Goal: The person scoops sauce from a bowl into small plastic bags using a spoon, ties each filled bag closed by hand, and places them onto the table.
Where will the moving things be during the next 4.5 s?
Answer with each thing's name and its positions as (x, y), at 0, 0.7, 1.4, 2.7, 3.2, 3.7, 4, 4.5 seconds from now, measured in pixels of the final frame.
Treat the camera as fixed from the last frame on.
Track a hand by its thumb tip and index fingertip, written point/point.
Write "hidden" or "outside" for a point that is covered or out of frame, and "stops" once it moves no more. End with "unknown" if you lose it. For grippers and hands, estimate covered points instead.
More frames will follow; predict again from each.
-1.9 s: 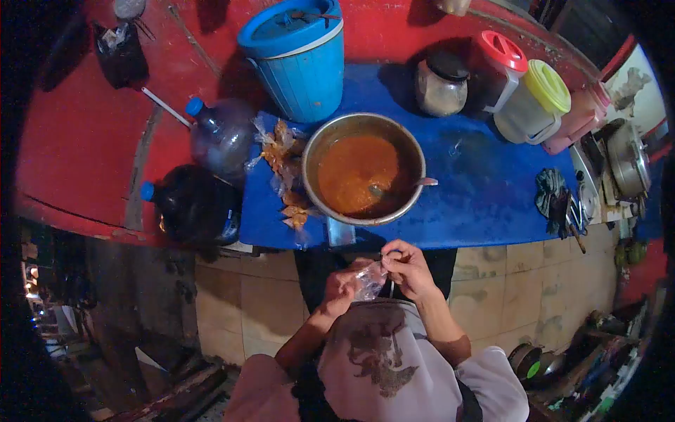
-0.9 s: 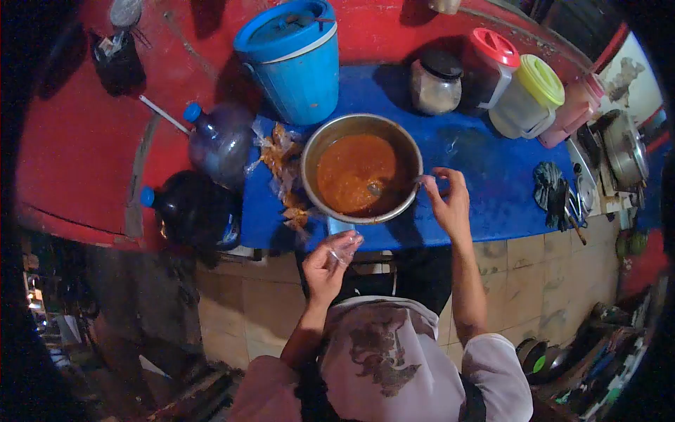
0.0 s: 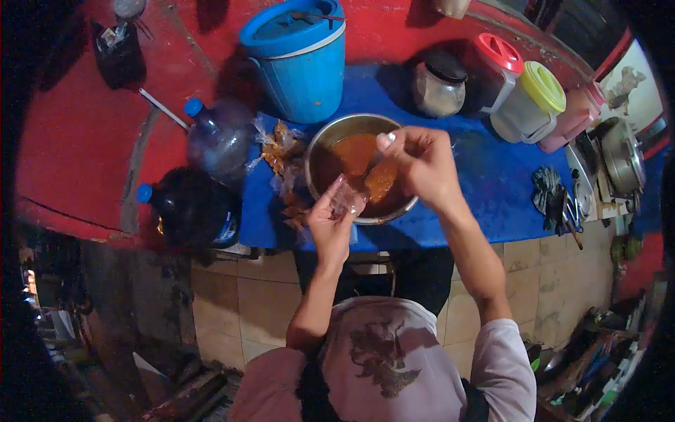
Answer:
metal spoon: (373, 162) (403, 182) (396, 190) stops
small clear plastic bag: (346, 202) (324, 215) (356, 255) (372, 253) (358, 246) (382, 267) (373, 271) (373, 268)
left hand: (358, 199)/(345, 178) (321, 222)/(317, 200) (370, 253)/(363, 250) (357, 263)/(370, 270) (370, 264)/(366, 253) (376, 269)/(382, 263) (364, 264)/(365, 257) (363, 264)/(363, 256)
right hand: (380, 138)/(386, 155) (433, 176)/(430, 178) (386, 218)/(389, 208) (360, 303)/(367, 287) (388, 250)/(386, 259) (380, 246)/(379, 249) (372, 264)/(375, 264) (375, 261)/(375, 270)

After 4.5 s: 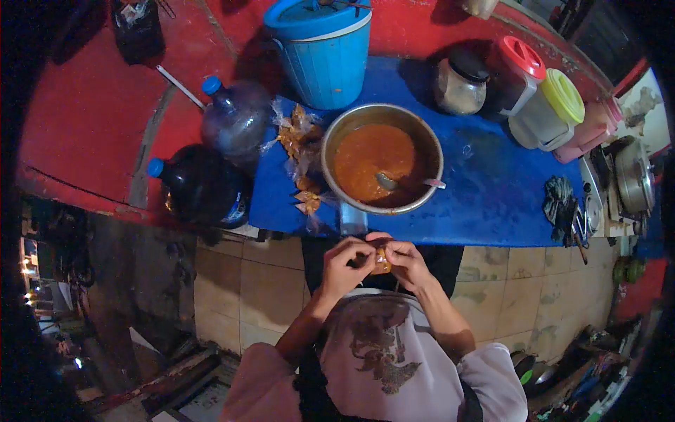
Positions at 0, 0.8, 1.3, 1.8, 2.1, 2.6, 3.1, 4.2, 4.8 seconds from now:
small clear plastic bag: (381, 260) (344, 266) (290, 189) stops
small clear plastic bag: hidden hidden hidden (357, 227) (361, 232) (377, 248) (362, 253) (388, 271) (377, 266)
left hand: (372, 254)/(373, 246) (319, 240)/(321, 239) (322, 222)/(321, 216) (354, 237)/(357, 224) (357, 241)/(361, 228) (352, 236)/(351, 226) (348, 238)/(348, 238) (378, 270)/(385, 271) (349, 258)/(374, 259)
right hand: (384, 252)/(383, 261) (351, 257)/(351, 258) (364, 240)/(358, 229) (371, 250)/(366, 237) (369, 249)/(366, 238) (397, 227)/(390, 243) (372, 249)/(374, 248) (395, 251)/(391, 247) (388, 254)/(385, 234)

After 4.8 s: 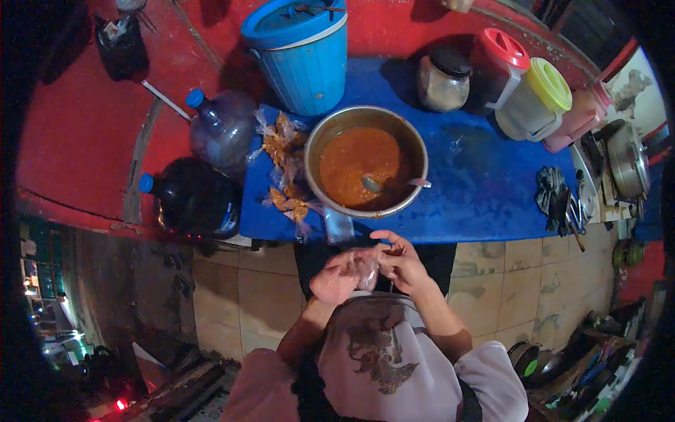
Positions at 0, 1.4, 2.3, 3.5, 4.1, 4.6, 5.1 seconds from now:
metal spoon: (397, 184) (404, 172) (375, 190) (402, 187) stops
small clear plastic bag: (366, 270) (324, 226) (343, 197) (349, 244) (384, 252) (355, 254) (363, 259)
left hand: (337, 263)/(362, 263) (313, 226)/(320, 209) (353, 193)/(343, 178) (360, 246)/(351, 243) (380, 262)/(396, 271) (356, 266)/(364, 261) (362, 263)/(359, 252)
right hand: (376, 257)/(372, 237) (423, 159)/(422, 162) (381, 183)/(377, 193) (362, 245)/(365, 237) (404, 203)/(396, 209) (348, 296)/(353, 286) (369, 267)/(376, 263)

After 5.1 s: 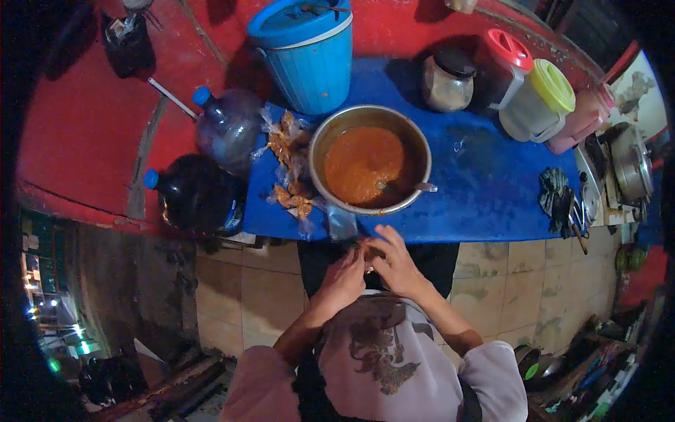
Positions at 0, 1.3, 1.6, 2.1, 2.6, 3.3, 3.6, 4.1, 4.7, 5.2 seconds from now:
small clear plastic bag: (366, 256) (347, 271) (316, 267) (307, 258) (278, 218) (277, 206) stops
small clear plastic bag: hidden hidden hidden hidden hidden (349, 235) (351, 244) (359, 253) (355, 249) (355, 247)
left hand: (365, 261)/(362, 249) (336, 267)/(335, 263) (303, 251)/(301, 251) (295, 251)/(295, 249) (252, 212)/(251, 207) (344, 237)/(343, 232) (345, 236)/(345, 230) (353, 257)/(354, 249) (321, 244)/(321, 250) (324, 241)/(326, 245)
right hand: (371, 264)/(378, 260) (342, 259)/(340, 260) (319, 266)/(321, 259) (306, 266)/(312, 266) (341, 243)/(343, 226) (359, 243)/(356, 231) (363, 247)/(358, 236) (362, 249)/(366, 249) (389, 237)/(387, 241) (389, 228)/(392, 247)

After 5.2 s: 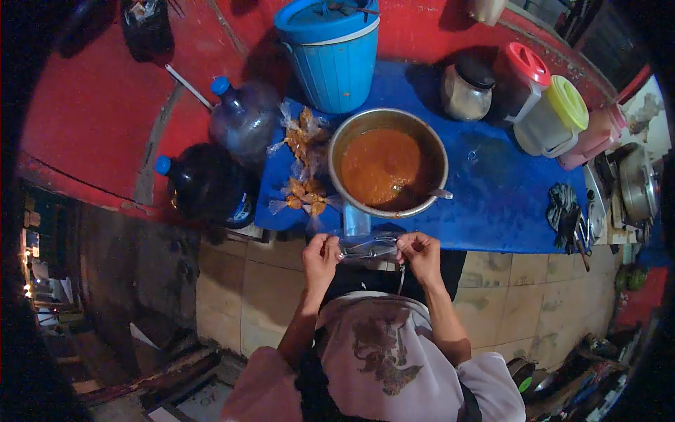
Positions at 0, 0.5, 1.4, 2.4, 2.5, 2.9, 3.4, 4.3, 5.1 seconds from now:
metal spoon: (421, 191) (421, 191) (421, 191) (421, 191) (421, 191) (421, 191) (421, 191) (402, 157) (412, 198)
small clear plastic bag: (368, 248) (379, 256) (382, 246) (388, 285) (387, 283) (387, 251) (367, 249) (356, 203) (353, 206)
left hand: (337, 240)/(338, 244) (376, 256)/(371, 235) (375, 244)/(372, 240) (380, 278)/(381, 285) (381, 292)/(388, 281) (375, 254)/(383, 233) (376, 251)/(382, 238) (362, 198)/(355, 183) (350, 211)/(350, 192)
right hand: (403, 232)/(404, 250) (390, 251)/(393, 257) (387, 246)/(388, 248) (400, 271)/(395, 279) (397, 262)/(395, 255) (412, 252)/(419, 233) (430, 219)/(432, 214) (429, 115)/(429, 136) (443, 209)/(440, 211)

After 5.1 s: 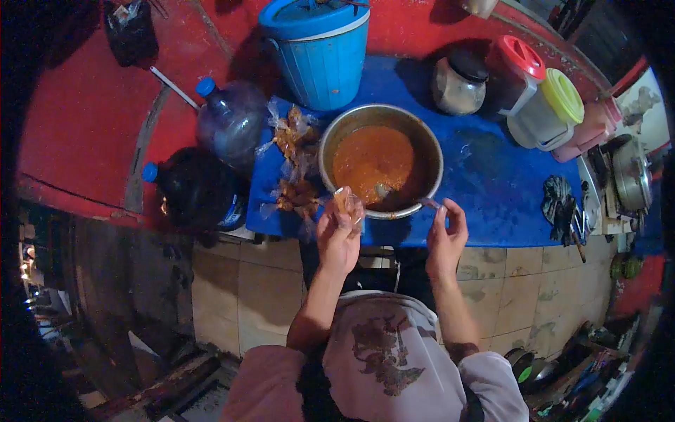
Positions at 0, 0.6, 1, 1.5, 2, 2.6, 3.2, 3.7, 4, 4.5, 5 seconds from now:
small clear plastic bag: (347, 209) (370, 255) (369, 252) (376, 262) (399, 262) (366, 256) (385, 271) (370, 260) (368, 267) (361, 269) (291, 213)
left hand: (344, 214)/(343, 195) (370, 258)/(363, 248) (366, 255)/(361, 247) (378, 270)/(380, 255) (393, 279)/(398, 278) (360, 261)/(365, 259) (380, 275)/(379, 265) (360, 264)/(360, 256) (358, 266)/(357, 256) (323, 260)/(323, 257) (309, 229)/(267, 214)
right hand: (440, 208)/(436, 210) (378, 260)/(383, 238) (373, 256)/(381, 233) (382, 256)/(384, 251) (439, 246)/(404, 228) (398, 286)/(392, 292) (383, 258)/(385, 259) (369, 257)/(371, 257) (367, 264)/(366, 266) (351, 271)/(354, 271) (317, 241)/(314, 230)

